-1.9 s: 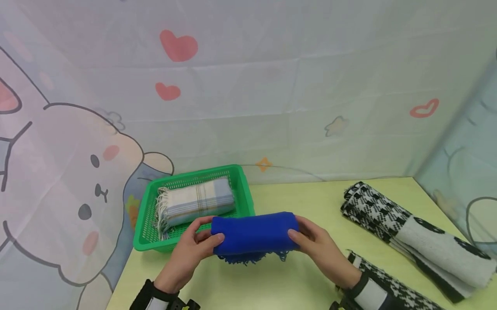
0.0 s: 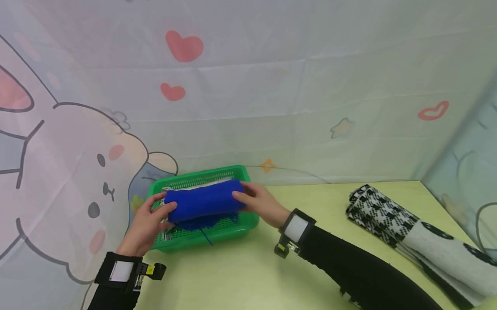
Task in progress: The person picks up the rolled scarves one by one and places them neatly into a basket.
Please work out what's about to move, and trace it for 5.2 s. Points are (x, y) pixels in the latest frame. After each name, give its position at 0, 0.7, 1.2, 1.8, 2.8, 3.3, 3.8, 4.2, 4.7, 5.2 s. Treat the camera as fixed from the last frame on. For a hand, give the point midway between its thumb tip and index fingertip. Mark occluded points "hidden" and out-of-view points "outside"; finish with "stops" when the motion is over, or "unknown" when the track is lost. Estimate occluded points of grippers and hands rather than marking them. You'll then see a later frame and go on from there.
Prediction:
rolled blue scarf: (205, 202) (197, 205) (196, 214) (198, 222) (199, 225) (199, 225) (199, 225) (203, 229) stops
left hand: (184, 195) (179, 197) (181, 204) (187, 211) (187, 218) (188, 221) (184, 221) (181, 210) (194, 200) (212, 196)
right hand: (242, 185) (233, 186) (229, 195) (230, 207) (232, 214) (233, 217) (234, 214) (235, 207) (238, 197) (250, 198)

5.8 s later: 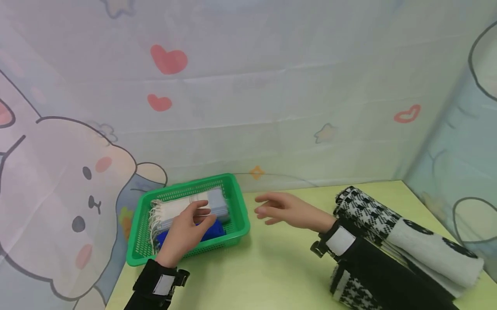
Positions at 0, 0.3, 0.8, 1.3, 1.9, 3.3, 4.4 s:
left hand: (221, 205) (232, 206) (249, 205) (266, 206) (282, 208) (308, 216) (339, 237)
right hand: (264, 202) (278, 203) (299, 203) (318, 205) (338, 208) (377, 223) (416, 252)

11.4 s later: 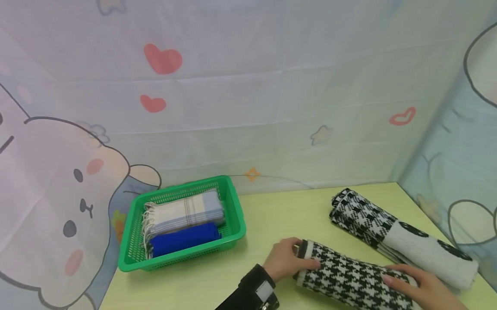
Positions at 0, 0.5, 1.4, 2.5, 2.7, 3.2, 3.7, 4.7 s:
rolled black-and-white all-houndstooth scarf: (354, 280) (350, 275) (343, 268) (324, 246) (320, 243) (308, 236) (298, 231) (280, 222)
left hand: (313, 247) (307, 243) (301, 237) (283, 220) (279, 217) (268, 212) (259, 208) (243, 204)
right hand: (380, 263) (372, 256) (365, 244) (347, 223) (341, 220) (331, 213) (321, 208) (303, 199)

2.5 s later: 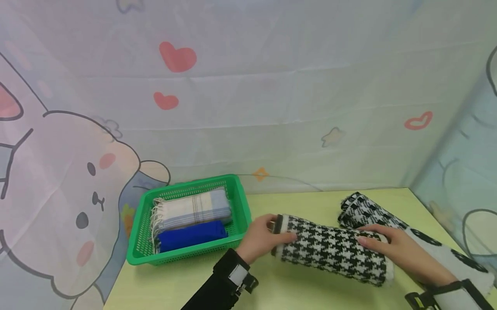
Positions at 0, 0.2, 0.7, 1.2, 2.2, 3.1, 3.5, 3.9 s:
rolled black-and-white all-houndstooth scarf: (332, 250) (328, 246) (316, 238) (306, 233) (288, 224) (264, 211) (252, 207) (238, 203)
left hand: (291, 221) (286, 218) (276, 213) (267, 208) (251, 203) (231, 197) (220, 195) (209, 191)
right hand: (356, 227) (350, 224) (340, 216) (330, 210) (312, 201) (290, 190) (277, 185) (266, 181)

